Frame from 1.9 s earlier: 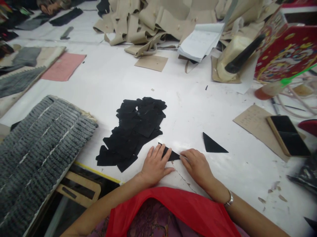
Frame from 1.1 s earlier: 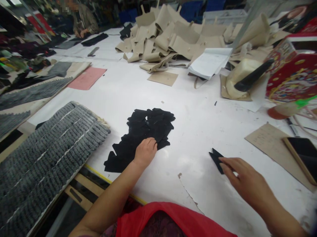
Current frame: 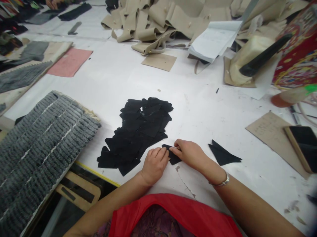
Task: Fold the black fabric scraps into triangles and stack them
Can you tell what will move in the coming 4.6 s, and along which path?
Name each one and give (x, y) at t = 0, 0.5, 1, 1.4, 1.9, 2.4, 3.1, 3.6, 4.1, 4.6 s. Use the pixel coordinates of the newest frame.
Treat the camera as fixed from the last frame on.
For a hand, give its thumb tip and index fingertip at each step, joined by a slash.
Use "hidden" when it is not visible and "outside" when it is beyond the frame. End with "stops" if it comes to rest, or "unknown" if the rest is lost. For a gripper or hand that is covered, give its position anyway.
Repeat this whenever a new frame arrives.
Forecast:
black fabric piece: (172, 155) (170, 155) (169, 155) (168, 156) (172, 156) (175, 157) (175, 154) (176, 153) (176, 154) (181, 158)
left hand: (169, 159)/(170, 152) (168, 159)/(168, 151) (168, 160)/(165, 146) (167, 158)/(162, 146) (168, 159)/(168, 149) (176, 168)/(173, 151) (185, 174)/(182, 154) (188, 176)/(186, 155) (188, 177)/(186, 156) (177, 195)/(175, 174)
right hand: (172, 148)/(176, 148) (172, 151)/(169, 147) (172, 154)/(167, 148) (172, 154)/(167, 149) (184, 158)/(176, 153) (190, 161)/(182, 155) (196, 163)/(188, 156) (202, 162)/(192, 154) (202, 163)/(193, 156) (201, 164)/(202, 165)

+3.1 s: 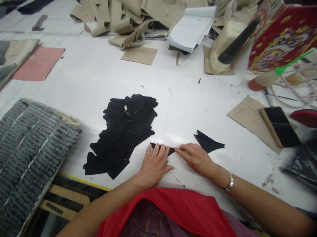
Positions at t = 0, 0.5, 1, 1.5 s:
black fabric piece: (162, 149) (164, 148) (164, 149) (169, 152)
left hand: (174, 166)/(170, 148) (176, 168)/(173, 148) (176, 169)/(173, 149) (166, 188)/(162, 169)
right hand: (183, 154)/(175, 149) (188, 152)/(179, 147) (188, 154)/(179, 148) (187, 154)/(188, 155)

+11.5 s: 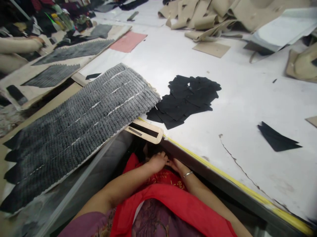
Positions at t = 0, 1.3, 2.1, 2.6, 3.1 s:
animal chess game board: hidden (211, 232) outside outside outside
left hand: (164, 161)/(166, 160) (166, 221)/(171, 211) (162, 205)/(164, 190) (151, 226)/(151, 193) outside/(133, 211)
right hand: (171, 151)/(167, 151) outside/(220, 223) outside outside unknown

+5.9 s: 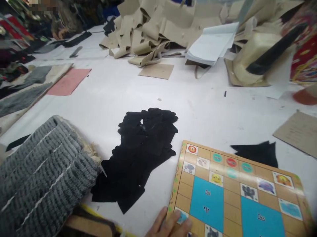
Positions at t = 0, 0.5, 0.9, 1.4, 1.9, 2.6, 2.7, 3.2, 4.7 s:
animal chess game board: (233, 207) (226, 214) (219, 209) (224, 208) (226, 217) (219, 228) (213, 206) (214, 210) (214, 210)
black fabric piece: hidden hidden hidden hidden hidden hidden hidden (116, 213) outside
left hand: outside/(195, 232) outside outside outside outside outside (132, 225)/(127, 202) (115, 206)/(117, 203) outside/(173, 232)

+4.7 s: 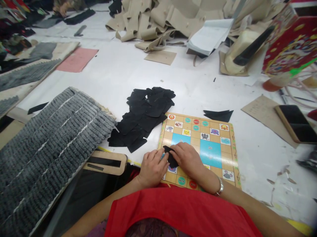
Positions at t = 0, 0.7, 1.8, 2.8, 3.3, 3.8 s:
left hand: (167, 163)/(168, 154) (168, 161)/(166, 148) (172, 165)/(171, 150) (186, 181)/(184, 160) (188, 184)/(187, 161) (189, 185)/(185, 161)
right hand: (172, 152)/(171, 149) (172, 155)/(168, 150) (185, 162)/(178, 156) (199, 168)/(192, 162) (198, 172)/(191, 164) (196, 176)/(189, 164)

